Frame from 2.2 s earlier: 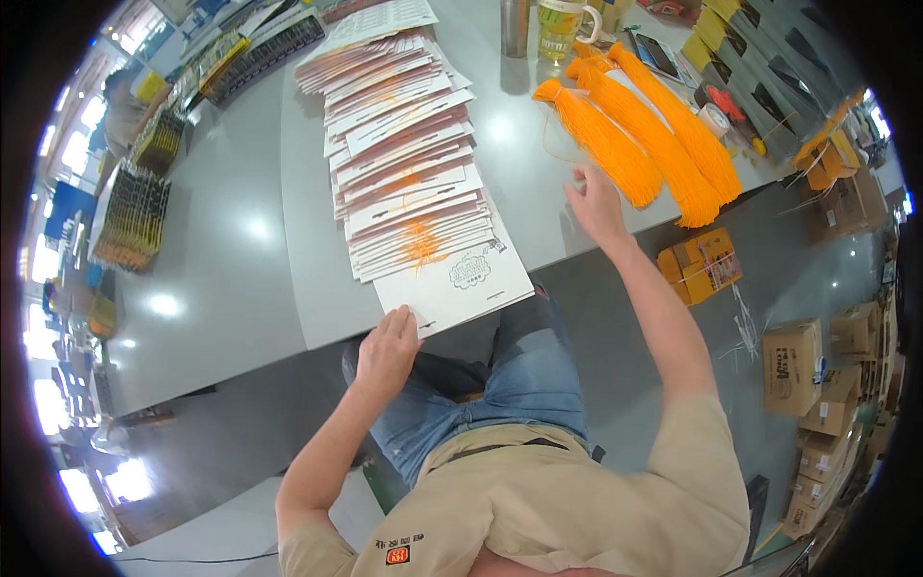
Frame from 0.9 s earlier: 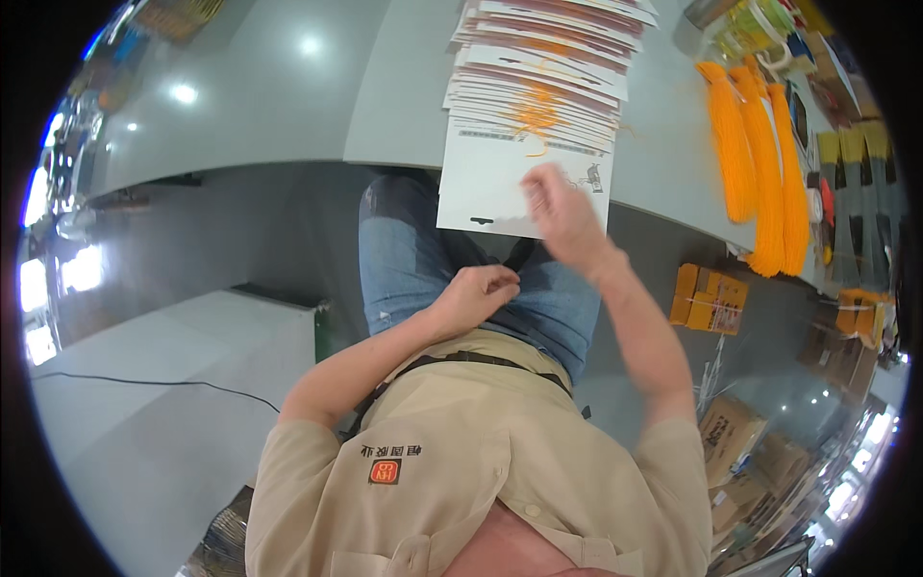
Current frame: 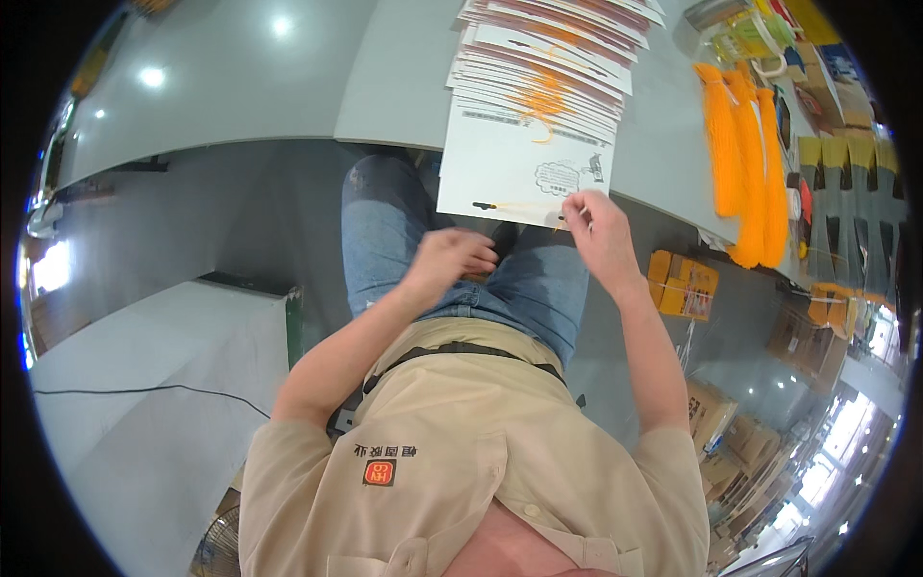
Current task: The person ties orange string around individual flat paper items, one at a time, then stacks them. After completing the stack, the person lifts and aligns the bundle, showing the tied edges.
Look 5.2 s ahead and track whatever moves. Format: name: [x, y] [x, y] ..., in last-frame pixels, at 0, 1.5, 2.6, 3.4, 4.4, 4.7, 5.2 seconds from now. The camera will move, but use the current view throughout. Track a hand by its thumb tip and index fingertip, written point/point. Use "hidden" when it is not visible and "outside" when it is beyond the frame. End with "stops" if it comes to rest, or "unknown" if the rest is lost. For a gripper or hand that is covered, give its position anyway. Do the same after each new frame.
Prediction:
white paper bag: [525, 169] [525, 169] [533, 119] stops
white paper bag: hidden hidden [537, 171] [536, 164] [526, 161] [535, 150] [522, 169]
orange string: [519, 211] [521, 213] [533, 114] hidden hidden hidden hidden
left hand: [480, 239]/[488, 247] [504, 241]/[501, 252] [513, 114]/[516, 100] [476, 184]/[487, 145] [456, 181]/[476, 141] [459, 142]/[463, 124] [487, 282]/[487, 265]
right hand: [566, 211]/[569, 209] [515, 253]/[517, 246] [558, 209]/[581, 175] [688, 176]/[689, 176] [688, 175]/[690, 177] [687, 173]/[689, 178] [630, 157]/[628, 155]

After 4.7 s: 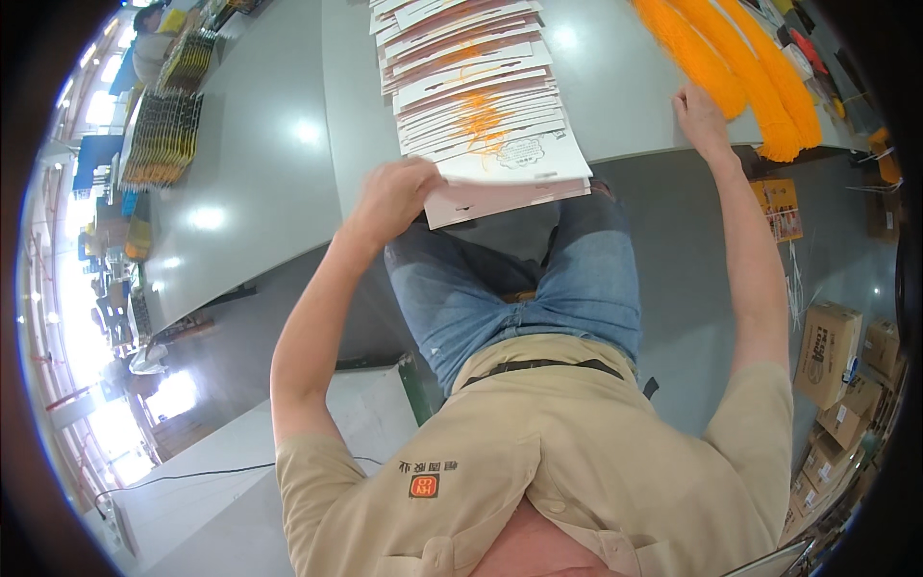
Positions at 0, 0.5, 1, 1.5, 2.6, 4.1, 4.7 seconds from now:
white paper bag: [502, 164] [501, 186] [501, 186] [501, 186] [501, 186] [493, 172] [486, 167]
orange string: hidden [609, 83] [478, 227] [511, 228] [515, 223] [496, 183] [497, 186]
left hand: [434, 193]/[429, 177] [523, 297]/[519, 281] [467, 242]/[473, 232] [459, 263]/[475, 262] [547, 288]/[549, 303] [471, 184]/[468, 164] [473, 188]/[458, 175]
right hand: [676, 96]/[682, 99] [584, 121]/[585, 118] [477, 225]/[477, 215] [545, 224]/[549, 220] [527, 264]/[534, 260] [556, 189]/[550, 201] [556, 195]/[542, 204]

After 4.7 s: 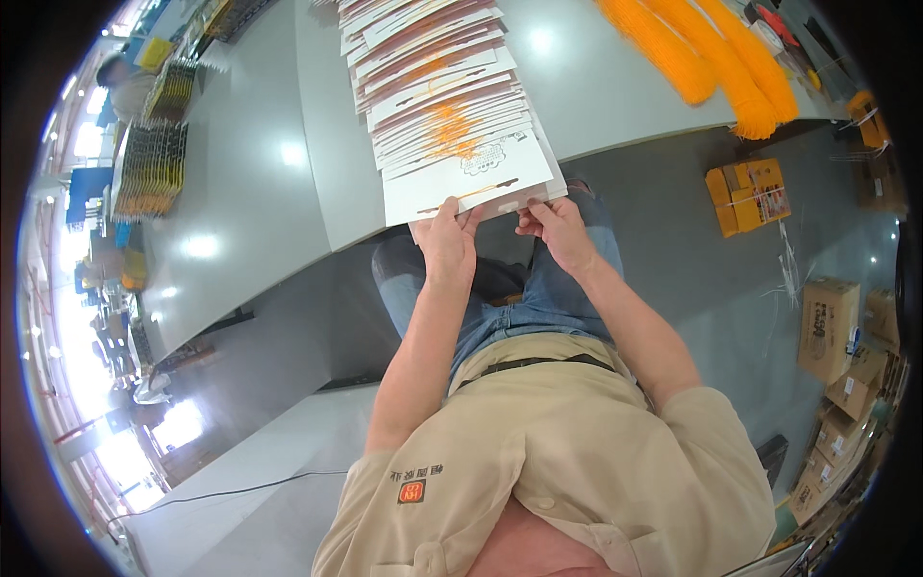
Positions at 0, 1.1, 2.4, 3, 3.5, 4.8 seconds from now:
white paper bag: [461, 176] [463, 154] stops
white paper bag: [519, 198] [494, 181] [481, 203] stops
orange string: hidden hidden [687, 89] [609, 85] [498, 182] [494, 218]
left hand: [449, 197]/[434, 186] [483, 226]/[470, 191] [511, 296]/[515, 313] [508, 301]/[503, 315] [484, 275]/[489, 264] [542, 248]/[558, 255]
right hand: [531, 197]/[519, 207] [525, 203]/[511, 205] [681, 100]/[692, 102] [606, 120]/[602, 111] [490, 219]/[490, 211] [526, 184]/[528, 179]

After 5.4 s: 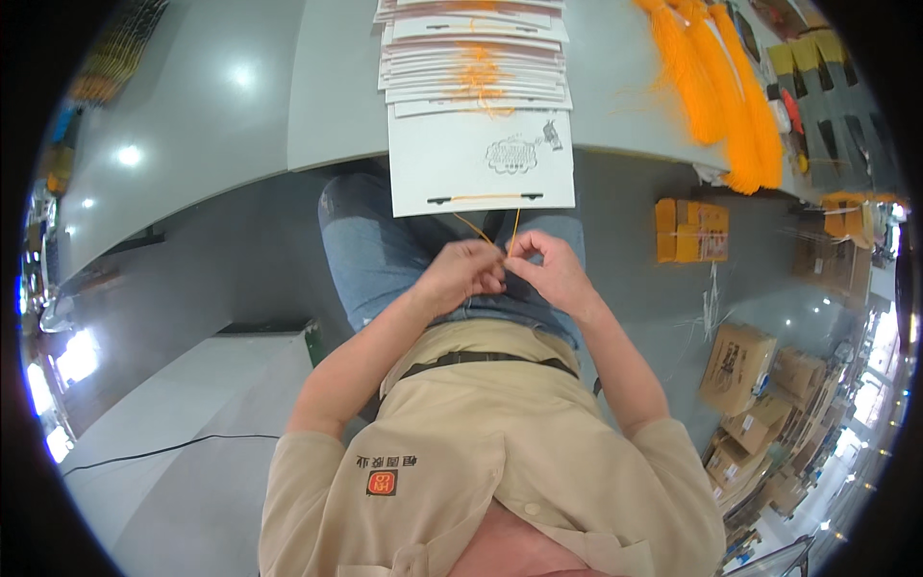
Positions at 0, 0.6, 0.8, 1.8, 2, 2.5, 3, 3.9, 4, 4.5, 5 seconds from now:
white paper bag: [482, 160] [482, 160] [482, 160] [476, 111] stops
white paper bag: hidden hidden hidden [510, 144] [494, 144] [489, 132] [489, 142] [487, 142] [487, 142] [474, 156] [474, 156]
orange string: [486, 198] [484, 199] [484, 198] [483, 101] hidden hidden hidden hidden hidden hidden hidden
orange string: hidden hidden hidden [645, 93] [645, 93] [645, 93] [637, 93] [638, 88] [637, 89] [670, 79] [502, 168]
left hand: [498, 249]/[502, 263] [484, 233]/[482, 244] [480, 223]/[482, 234] [468, 147]/[459, 123] [429, 181]/[435, 134] [408, 157]/[411, 150] [403, 176]/[420, 134] [407, 175]/[423, 129] [406, 171]/[422, 129] [421, 222]/[425, 199] [428, 217]/[434, 200]
right hand: [507, 257]/[511, 255] [492, 251]/[490, 251] [493, 239]/[497, 237] [507, 211]/[508, 171] [570, 449]/[568, 437] [612, 160]/[617, 161] [628, 112]/[633, 111] [630, 111]/[633, 113] [630, 110]/[634, 112] [627, 102]/[630, 103] [463, 179]/[462, 173]

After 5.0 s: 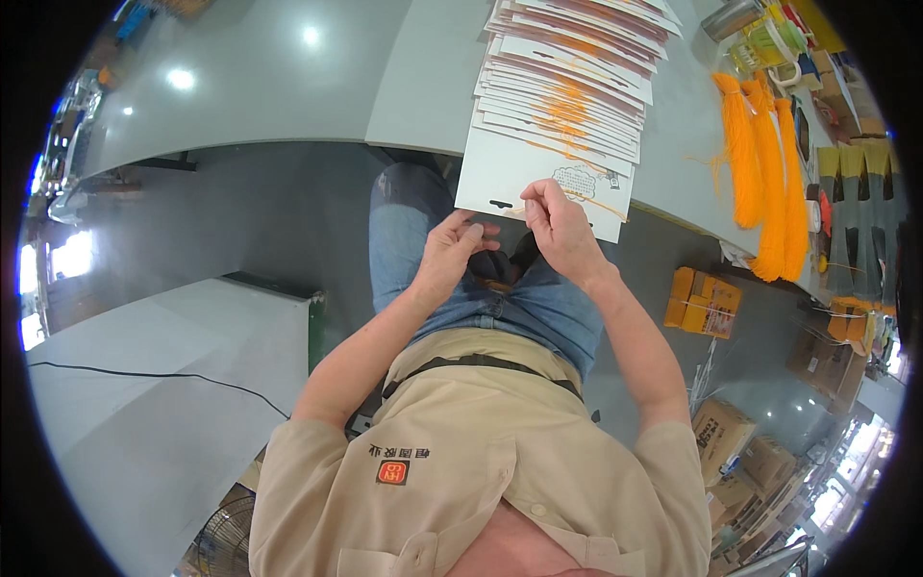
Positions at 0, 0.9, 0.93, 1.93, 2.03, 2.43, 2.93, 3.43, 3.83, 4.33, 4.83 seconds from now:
white paper bag: [542, 177] [542, 177] [542, 177] [542, 177] [542, 177] [542, 177] [542, 177] [542, 177] [545, 174] [541, 163] [549, 158]
orange string: [577, 203] [537, 202] [538, 200] [535, 211] [535, 211] [536, 212] [538, 215] [536, 214] [551, 198] [553, 166] [553, 166]
left hand: [482, 226]/[491, 212] [565, 258]/[570, 268] [569, 254]/[575, 265] [524, 263]/[522, 275] [527, 271]/[521, 285] [529, 271]/[530, 283] [528, 228]/[525, 236] [514, 221]/[514, 228] [530, 191]/[537, 173] [519, 209]/[538, 182] [546, 234]/[544, 224]
right hand: [530, 201]/[530, 196] [599, 200]/[600, 199] [599, 198]/[601, 197] [558, 250]/[565, 248] [564, 240]/[571, 233] [522, 253]/[525, 247] [530, 265]/[526, 261] [537, 263]/[544, 263] [583, 197]/[572, 203] [624, 219]/[619, 229] [665, 161]/[668, 160]

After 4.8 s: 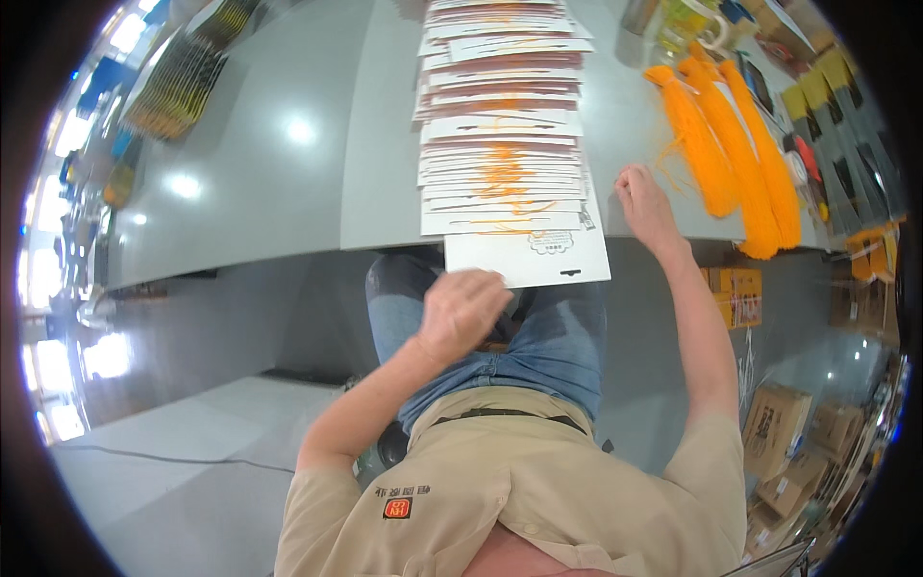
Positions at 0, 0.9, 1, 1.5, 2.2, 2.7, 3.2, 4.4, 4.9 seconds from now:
white paper bag: [526, 255] [522, 258] [522, 258] [522, 258] [522, 258] [522, 258] [522, 248] [522, 208] [522, 208]
orange string: [652, 167] [491, 286] [488, 286] [519, 266] [529, 276] [528, 276] [541, 277] hidden hidden
left hand: [508, 295]/[503, 287] [443, 287]/[453, 285] [384, 289]/[397, 287] [565, 305]/[573, 310] [536, 335]/[532, 347] [516, 300]/[519, 308] [498, 280]/[501, 270] [624, 160]/[650, 173] [666, 179]/[669, 182]
right hand: [617, 183]/[621, 180] [520, 293]/[522, 288] [540, 314]/[543, 311] [579, 245]/[581, 241] [533, 304]/[538, 303] [525, 308]/[526, 306] [559, 305]/[563, 305] [736, 219]/[732, 218] [696, 204]/[672, 211]

